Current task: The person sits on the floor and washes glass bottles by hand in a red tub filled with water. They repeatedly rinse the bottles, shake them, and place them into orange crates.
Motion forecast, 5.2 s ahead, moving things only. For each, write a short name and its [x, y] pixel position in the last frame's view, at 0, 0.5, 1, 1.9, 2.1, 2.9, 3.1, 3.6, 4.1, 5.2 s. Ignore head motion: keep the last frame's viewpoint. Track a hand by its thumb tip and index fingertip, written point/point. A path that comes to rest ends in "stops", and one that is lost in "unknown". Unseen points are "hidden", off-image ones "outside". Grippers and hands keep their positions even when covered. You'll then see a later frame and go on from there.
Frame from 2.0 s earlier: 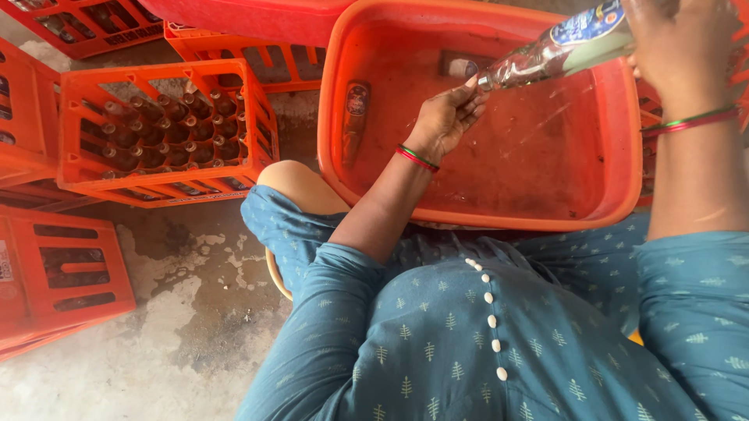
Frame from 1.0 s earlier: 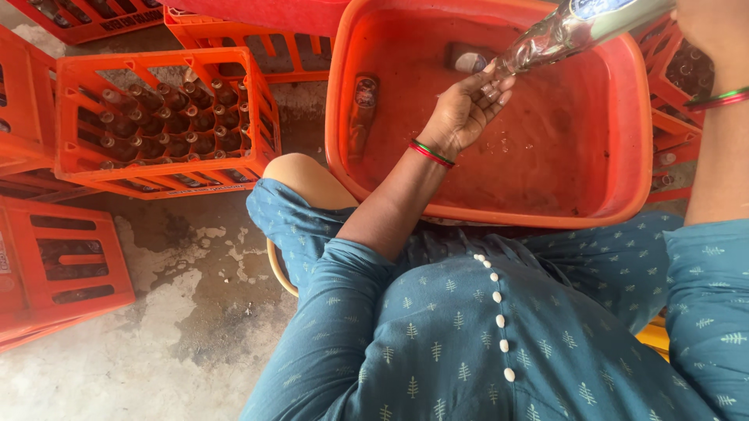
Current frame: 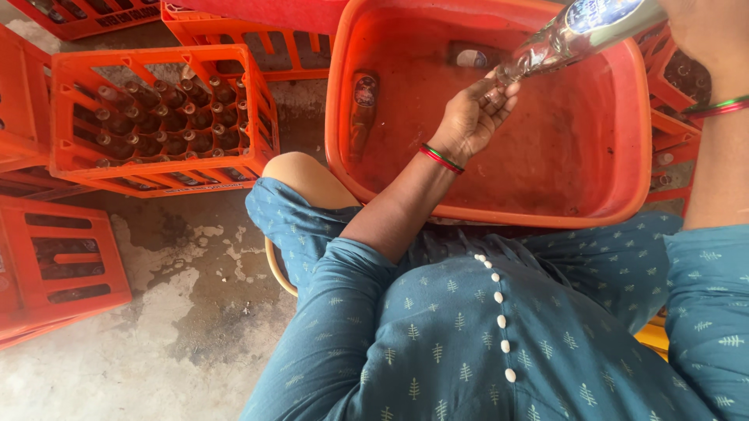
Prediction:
clear glass bottle with blue label: [582, 32] [581, 34] [576, 48] [616, 40] [579, 49] [569, 76] [572, 80] [583, 85] [648, 70] [617, 86]
left hand: [491, 80]/[503, 71] [487, 72]/[501, 75] [485, 64]/[497, 74] [508, 78]/[511, 75] [493, 80]/[486, 73] [493, 99]/[473, 75] [492, 97]/[474, 77] [501, 105]/[486, 77] [510, 115]/[504, 68] [612, 131]/[607, 59]
right hand: [683, 8]/[673, 3] [659, 26]/[658, 16] [651, 32]/[645, 33] [667, 34]/[670, 24] [643, 44]/[652, 29] [633, 53]/[640, 41] [635, 53]/[641, 43] [658, 38]/[651, 34] [741, 41]/[692, 53] [627, 112]/[605, 112]

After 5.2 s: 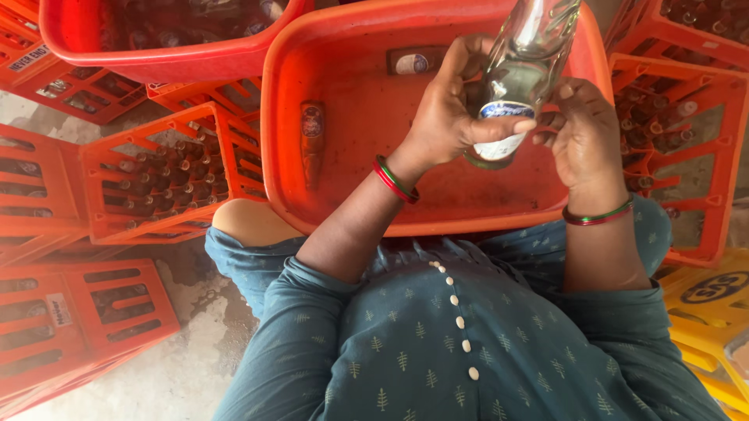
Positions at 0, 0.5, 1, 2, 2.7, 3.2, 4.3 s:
clear glass bottle with blue label: [521, 76] [522, 92] [516, 103] [470, 103] [430, 125] [425, 121] [411, 78]
left hand: [525, 127]/[506, 48] [504, 145]/[509, 76] [480, 140]/[512, 100] [453, 118]/[474, 77] [416, 150]/[417, 113] [418, 148]/[417, 109] [414, 81]/[419, 76]
right hand: [573, 87]/[554, 89] [566, 93]/[558, 89] [564, 88]/[560, 89] [568, 87]/[560, 90] [545, 106]/[537, 103] [511, 25]/[505, 54] [590, 74]/[571, 89]

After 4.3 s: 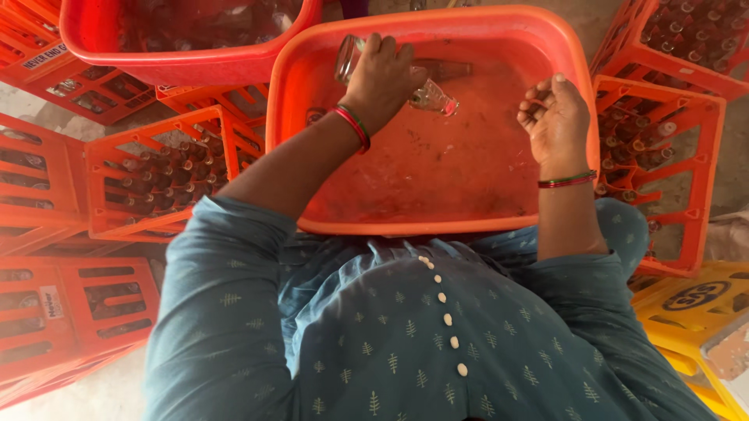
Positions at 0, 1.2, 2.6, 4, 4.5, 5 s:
clear glass bottle with blue label: [400, 80] [432, 84] [699, 104] hidden hidden hidden
clear glass bottle with blue label: [315, 119] [315, 119] hidden hidden [314, 156] [380, 144]
left hand: [403, 82]/[407, 78] [406, 107]/[426, 51] [354, 135]/[350, 115] [384, 124]/[378, 112] [350, 154]/[342, 146] [386, 144]/[384, 146]
right hand: [561, 77]/[545, 91] [504, 94]/[494, 78] outside [650, 158]/[656, 156] outside [466, 121]/[463, 111]

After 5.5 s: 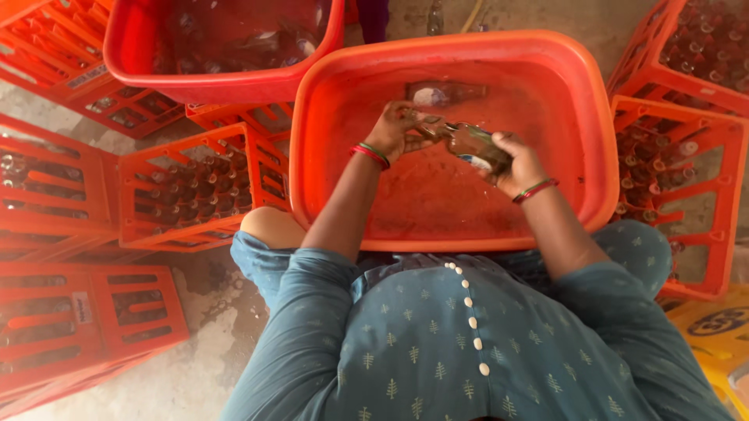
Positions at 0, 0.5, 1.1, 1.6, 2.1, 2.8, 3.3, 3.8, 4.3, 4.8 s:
left hand: [418, 112]/[414, 106] [409, 133]/[411, 131] [422, 131]/[424, 139] [415, 131]/[415, 135] [431, 147]/[434, 141] [411, 143]/[419, 134] [425, 136]/[429, 132] [419, 129]/[421, 129] [417, 122]/[417, 114] [409, 114]/[413, 122]
right hand: [500, 134]/[488, 137] [500, 130]/[488, 141] [525, 125]/[512, 131] [517, 120]/[504, 130] [534, 127]/[512, 140] [518, 140]/[506, 147] [534, 124]/[518, 139] [523, 116]/[513, 119] [518, 123]/[496, 142] [510, 133]/[482, 153]

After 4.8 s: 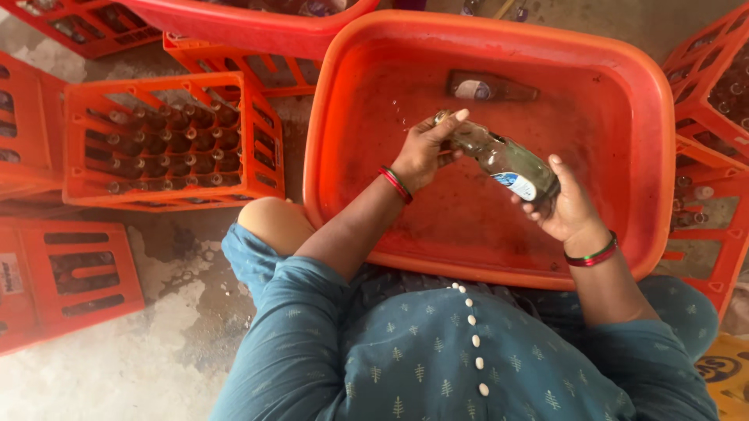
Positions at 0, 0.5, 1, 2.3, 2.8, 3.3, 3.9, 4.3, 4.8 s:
clear glass bottle with blue label: [501, 159] [520, 152] [534, 141] [550, 143] [562, 137] [564, 127] [525, 157] [532, 161] [532, 156]
left hand: [459, 116]/[458, 123] [471, 119]/[467, 132] [478, 107]/[476, 120] [481, 112]/[482, 128] [484, 112]/[487, 135] [483, 114]/[491, 130] [492, 140]/[486, 129] [499, 156]/[493, 136] [494, 140]/[493, 134]
right hand: [561, 158]/[522, 172] [586, 156]/[555, 165] [602, 144]/[574, 156] [620, 142]/[602, 150] [627, 131]/[609, 142] [618, 122]/[625, 127] [566, 153]/[551, 160] [569, 161]/[555, 168] [574, 158]/[560, 162]

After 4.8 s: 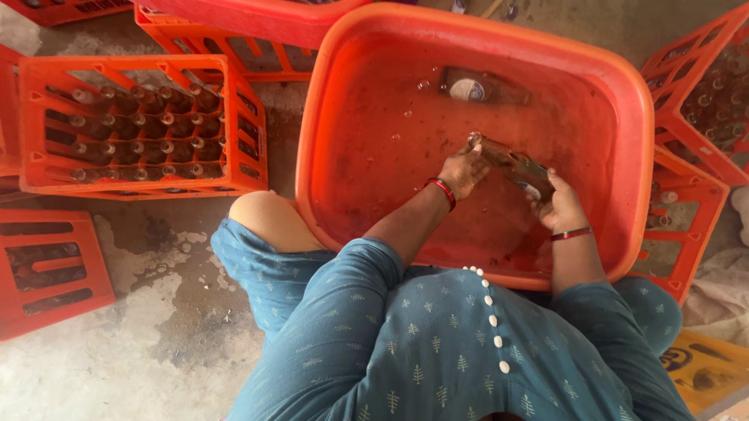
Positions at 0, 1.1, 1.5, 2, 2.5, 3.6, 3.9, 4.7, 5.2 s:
clear glass bottle with blue label: [515, 166] [546, 140] [559, 123] [555, 115] [541, 134] [606, 170] [701, 201] [622, 257] hidden
clear glass bottle with blue label: [481, 89] [481, 89] [481, 89] [481, 89] [481, 89] [481, 89] [481, 89] [446, 97] [471, 125]
left hand: [480, 148]/[478, 143] [467, 129]/[475, 137] [468, 128]/[481, 138] [465, 127]/[482, 138] [451, 128]/[476, 126] [632, 203]/[637, 172] [612, 176]/[626, 132] [451, 109]/[455, 84] [472, 139]/[473, 112]
right hand: [553, 169]/[540, 173] [602, 129]/[596, 136] [621, 99]/[623, 102] [615, 88]/[622, 86] [636, 128]/[620, 104] [585, 186]/[630, 158] [683, 193]/[748, 177] [623, 252]/[632, 259] [698, 225]/[706, 218]

